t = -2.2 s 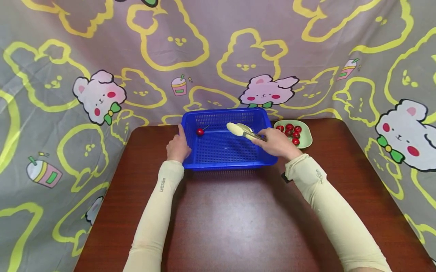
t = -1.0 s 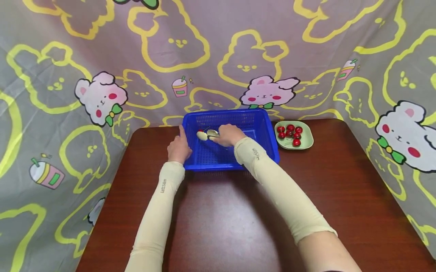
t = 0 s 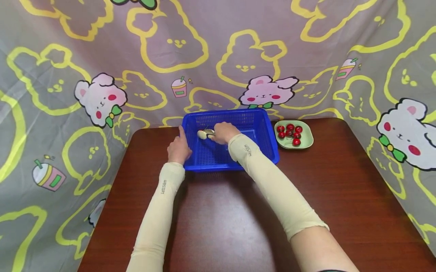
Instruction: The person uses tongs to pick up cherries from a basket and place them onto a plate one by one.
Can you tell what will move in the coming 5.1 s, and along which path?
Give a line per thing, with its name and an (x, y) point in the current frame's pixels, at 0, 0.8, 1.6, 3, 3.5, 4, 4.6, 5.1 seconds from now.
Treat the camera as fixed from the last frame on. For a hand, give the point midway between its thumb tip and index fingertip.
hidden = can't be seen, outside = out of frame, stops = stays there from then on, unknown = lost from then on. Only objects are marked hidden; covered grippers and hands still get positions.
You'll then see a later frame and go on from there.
metal tongs with cream tips: (209, 134) (211, 137) (217, 136) (245, 139) (254, 139) (258, 138) (268, 138) (281, 135)
red cherry: hidden hidden (201, 129) (228, 129) (236, 128) (239, 127) (248, 125) (261, 120)
right hand: (214, 138) (217, 141) (225, 144) (254, 146) (263, 146) (267, 146) (277, 146) (291, 143)

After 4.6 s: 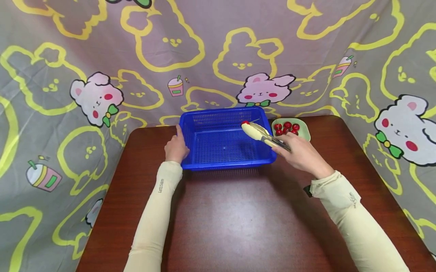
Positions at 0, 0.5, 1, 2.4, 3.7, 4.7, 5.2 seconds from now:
metal tongs with cream tips: (265, 136) (278, 133) (291, 134) (300, 142) (297, 144) (300, 139) (300, 133)
red cherry: (245, 123) (258, 119) (272, 118) hidden hidden (282, 138) (282, 138)
right hand: (274, 144) (288, 141) (300, 142) (309, 150) (306, 152) (310, 147) (310, 142)

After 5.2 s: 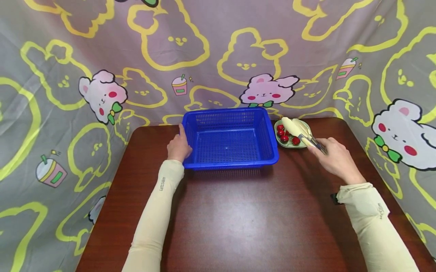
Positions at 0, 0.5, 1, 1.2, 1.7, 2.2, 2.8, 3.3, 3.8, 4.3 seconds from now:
metal tongs with cream tips: (302, 134) (296, 134) (292, 135) (291, 135) (296, 142) (307, 149) (318, 158) (313, 166) (306, 173) (304, 175)
right hand: (312, 144) (306, 143) (302, 143) (302, 144) (307, 149) (318, 156) (330, 165) (325, 174) (319, 180) (315, 182)

